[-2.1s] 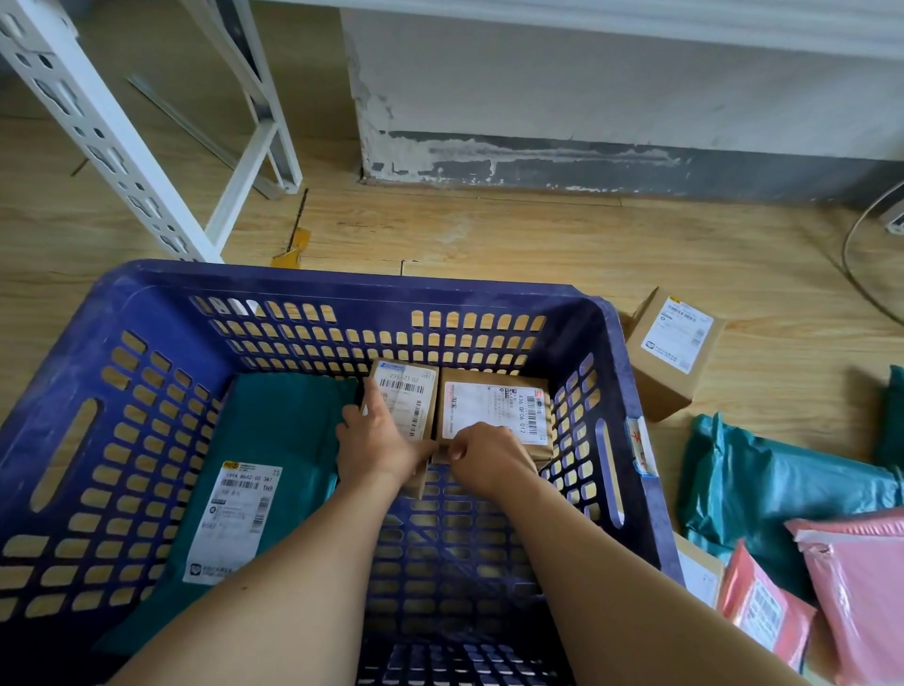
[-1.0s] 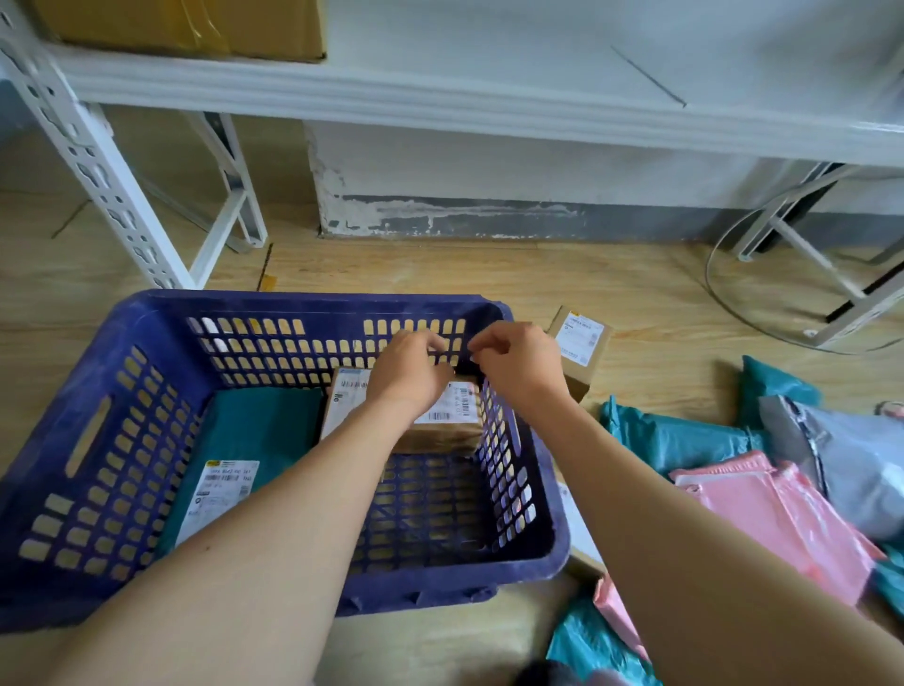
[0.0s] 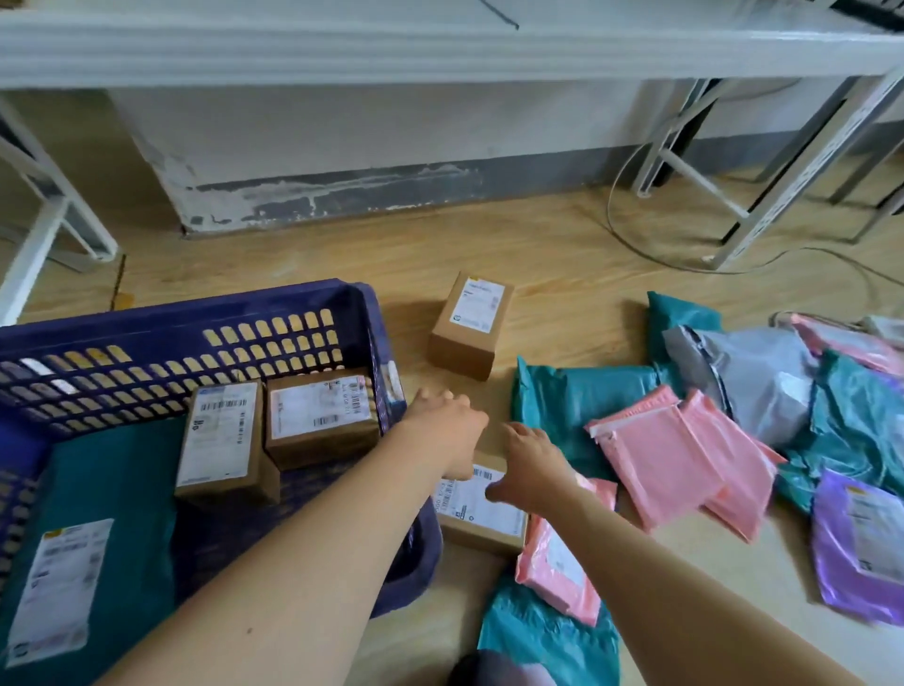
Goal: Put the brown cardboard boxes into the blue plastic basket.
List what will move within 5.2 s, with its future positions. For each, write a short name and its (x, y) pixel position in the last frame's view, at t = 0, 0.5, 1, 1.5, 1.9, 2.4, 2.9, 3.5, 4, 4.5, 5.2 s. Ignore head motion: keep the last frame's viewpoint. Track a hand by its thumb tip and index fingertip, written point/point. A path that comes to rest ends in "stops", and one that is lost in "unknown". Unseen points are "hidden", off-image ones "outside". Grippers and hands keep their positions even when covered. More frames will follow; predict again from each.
brown cardboard box with red-marked label: (480, 505) (469, 496) (504, 410) (358, 312) (246, 422) (297, 486) (288, 484) (315, 480) (318, 478) (301, 474) (301, 474)
left hand: (468, 454)/(480, 417) (470, 443)/(487, 415) (504, 428)/(496, 329) (351, 387)/(336, 184) (256, 489)/(169, 336) (274, 541)/(275, 499) (257, 546)/(241, 515) (274, 509)/(271, 486) (279, 509)/(270, 484) (235, 439)/(247, 436) (248, 461)/(178, 399)
right hand: (485, 487)/(498, 426) (482, 545)/(482, 435) (521, 460)/(524, 338) (363, 382)/(380, 199) (290, 473)/(248, 327) (331, 519)/(289, 420) (318, 521)/(283, 431) (353, 473)/(314, 419) (356, 472)/(321, 418) (328, 440)/(302, 404) (300, 434)/(287, 415)

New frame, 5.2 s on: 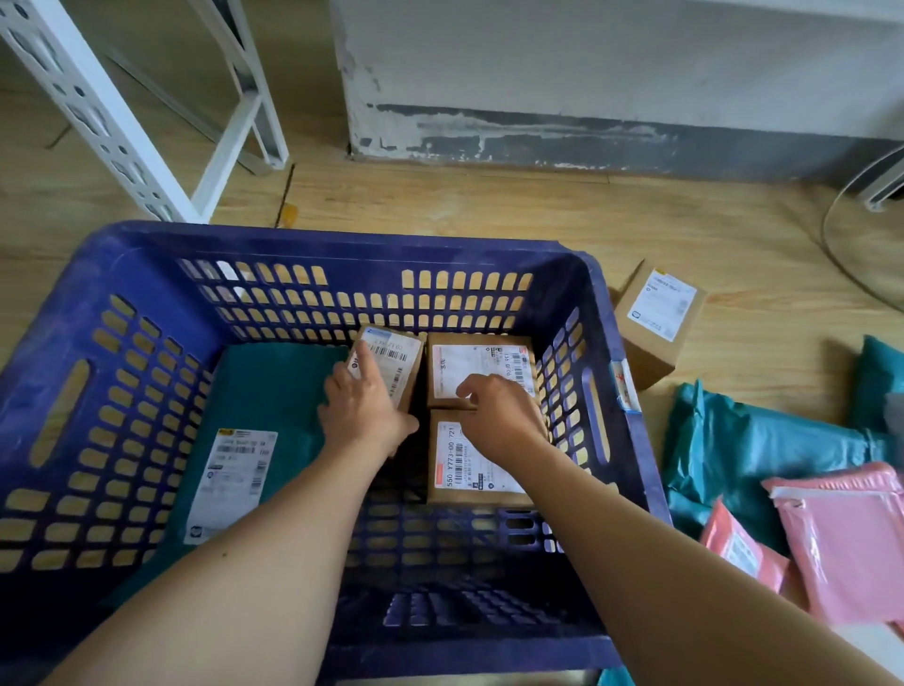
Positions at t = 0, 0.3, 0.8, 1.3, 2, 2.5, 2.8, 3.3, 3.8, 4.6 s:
narrow brown cardboard box: (384, 375) (358, 407) (337, 460) (352, 533) (359, 547) (380, 537) (429, 551) (520, 546) stops
left hand: (412, 420)/(358, 338) (363, 431)/(323, 353) (316, 481)/(343, 380) (328, 546)/(393, 440) (387, 544)/(335, 474) (429, 531)/(350, 474) (439, 543)/(372, 485) (474, 520)/(457, 505) (453, 521)/(447, 494) (679, 290)/(696, 268)
right hand: (475, 410)/(459, 384) (484, 416)/(465, 383) (495, 504)/(478, 495) (492, 488)/(480, 481) (495, 453)/(493, 437) (524, 517)/(490, 417) (516, 506)/(492, 417) (530, 464)/(515, 402) (530, 468)/(511, 427) (744, 331)/(714, 307)

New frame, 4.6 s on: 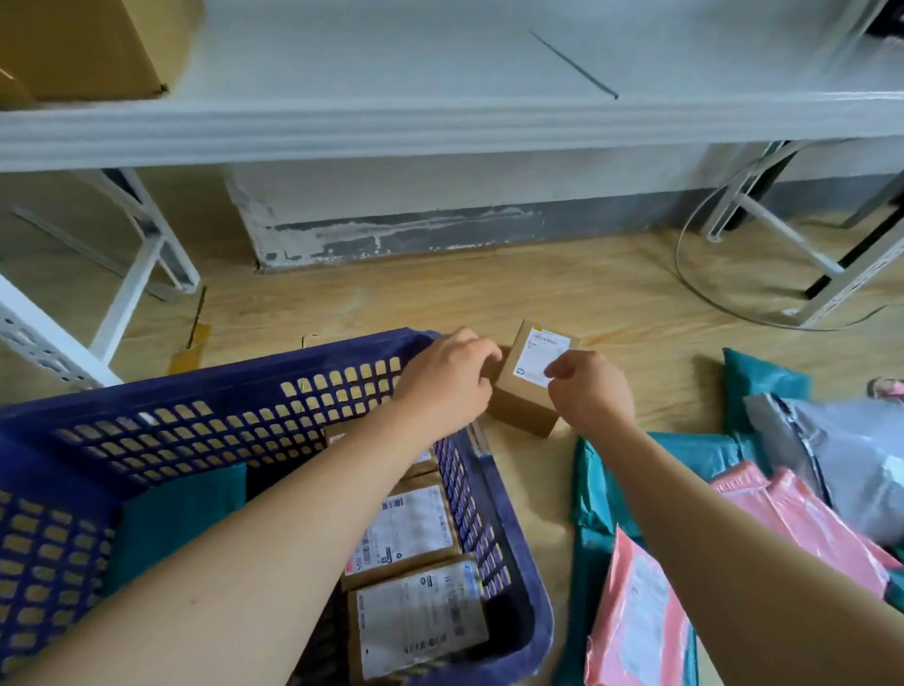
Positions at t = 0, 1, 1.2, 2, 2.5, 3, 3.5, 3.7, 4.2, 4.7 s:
large brown cardboard box with yellow-marked label: (535, 375) (539, 366) (546, 363) (565, 264) (370, 394) (376, 464) (395, 467) (401, 464) (395, 445) (402, 450)
left hand: (488, 365)/(502, 343) (540, 378)/(522, 370) (543, 372)/(529, 370) (546, 276)/(506, 263) (361, 412)/(323, 398) (358, 511)/(322, 457) (361, 534)/(346, 468) (360, 529)/(358, 459) (348, 493)/(343, 440) (394, 430)/(404, 396)
right hand: (563, 382)/(543, 365) (536, 386)/(556, 385) (541, 382)/(558, 382) (582, 280)/(611, 278) (407, 376)/(441, 362) (415, 470)/(427, 453) (421, 490)/(426, 468) (410, 493)/(416, 462) (430, 504)/(394, 447) (475, 458)/(453, 419)

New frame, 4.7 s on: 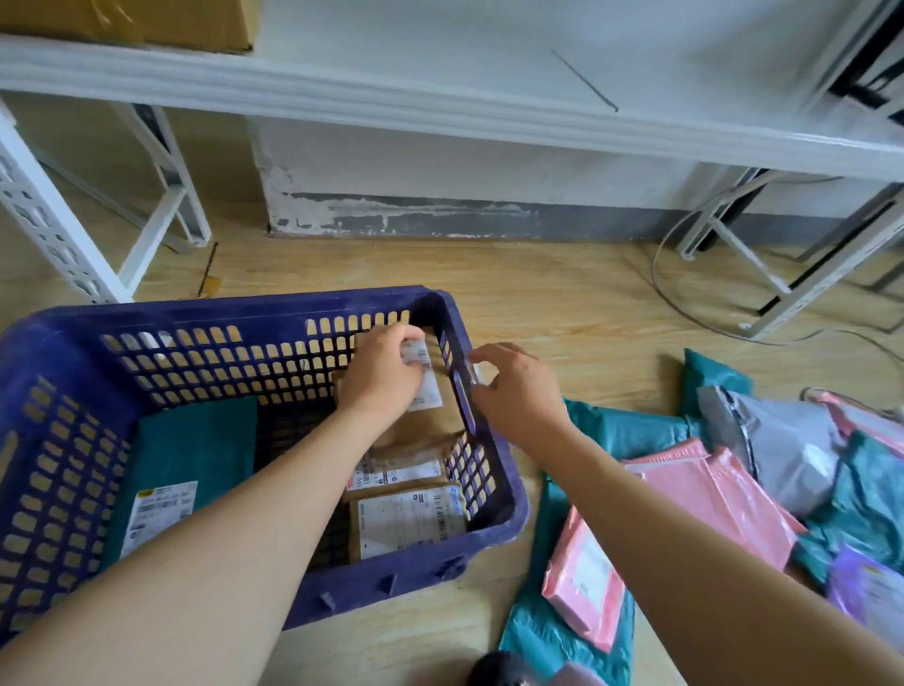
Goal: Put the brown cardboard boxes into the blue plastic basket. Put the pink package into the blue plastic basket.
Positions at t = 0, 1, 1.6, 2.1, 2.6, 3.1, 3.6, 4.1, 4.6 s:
pink package: (586, 577) (571, 569) (582, 569) (613, 484) (541, 386) (318, 377) (300, 443) stops
left hand: (413, 356)/(423, 331) (588, 560)/(585, 530) (600, 562)/(594, 535) (624, 490)/(650, 484) (523, 391)/(550, 382) (256, 380)/(277, 373) (250, 445)/(266, 422) (276, 475)/(278, 425) (268, 482)/(276, 420)
right hand: (480, 382)/(463, 352) (626, 596)/(633, 573) (609, 584)/(609, 584) (674, 517)/(673, 514) (631, 419)/(629, 419) (357, 365)/(356, 334) (298, 420)/(303, 383) (296, 460)/(295, 444) (306, 482)/(298, 432)

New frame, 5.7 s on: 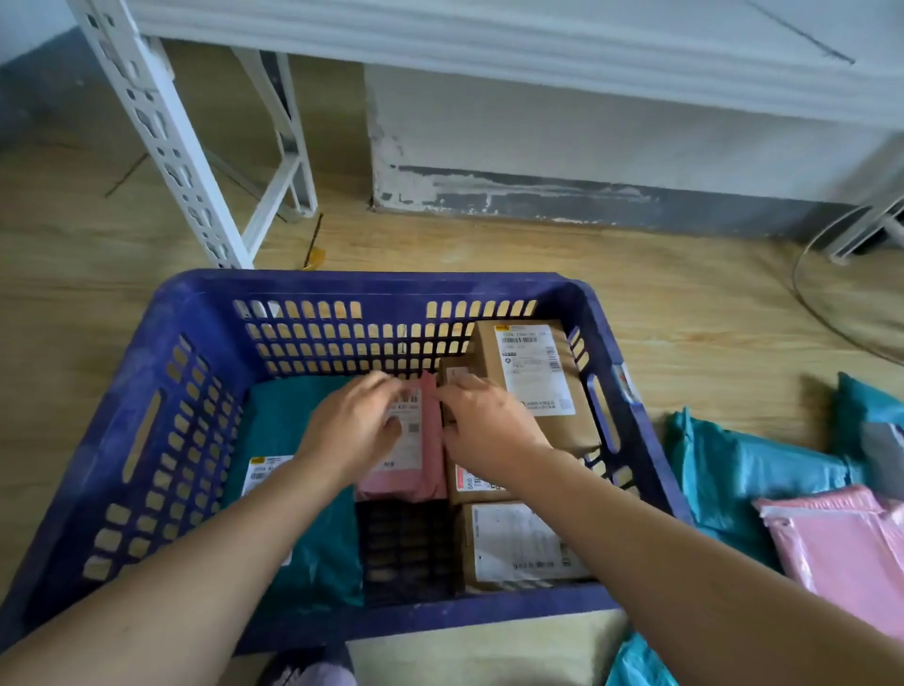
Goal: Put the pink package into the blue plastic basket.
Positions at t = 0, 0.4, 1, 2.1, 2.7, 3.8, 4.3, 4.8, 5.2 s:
pink package: (836, 552) (836, 552) (836, 552) (829, 563) (817, 512) (708, 362) (538, 404) (449, 336) (390, 425)
left hand: (399, 408)/(411, 377) (529, 407)/(556, 374) outside (769, 530)/(777, 494) (820, 543)/(808, 485) (746, 340)/(595, 246) (501, 315)/(488, 333) (370, 380)/(372, 367) (343, 478)/(342, 442)
right hand: (447, 416)/(433, 390) (629, 439)/(595, 402) outside (768, 566)/(802, 528) outside (821, 336)/(822, 313) (625, 319)/(622, 276) (504, 339)/(532, 296) (435, 382)/(453, 317)

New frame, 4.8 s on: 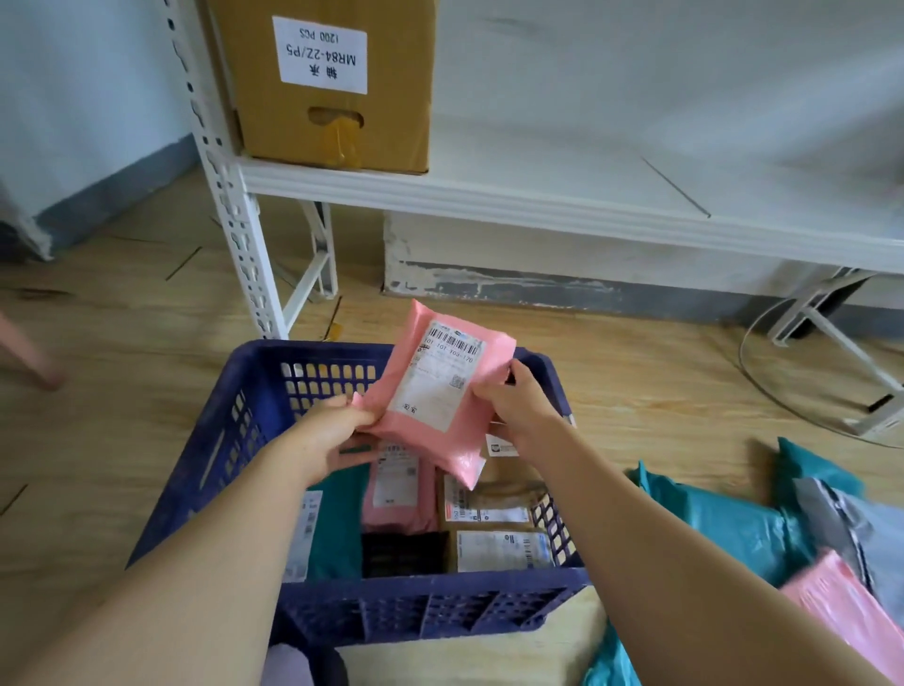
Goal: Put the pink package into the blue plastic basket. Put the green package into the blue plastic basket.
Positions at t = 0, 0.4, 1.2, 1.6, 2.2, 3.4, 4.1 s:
pink package: (438, 389) (391, 455) (394, 542) (395, 546) (395, 552) (416, 538) (416, 538)
left hand: (384, 415)/(385, 407) (356, 495)/(355, 472) (374, 538)/(368, 536) (389, 552)/(367, 515) (372, 543)/(357, 505) (528, 449)/(543, 435) (802, 595)/(790, 553)
right hand: (473, 389)/(495, 362) (428, 423)/(442, 377) (420, 510)/(423, 492) (425, 525)/(421, 517) (414, 525)/(407, 505) (593, 482)/(568, 462) outside

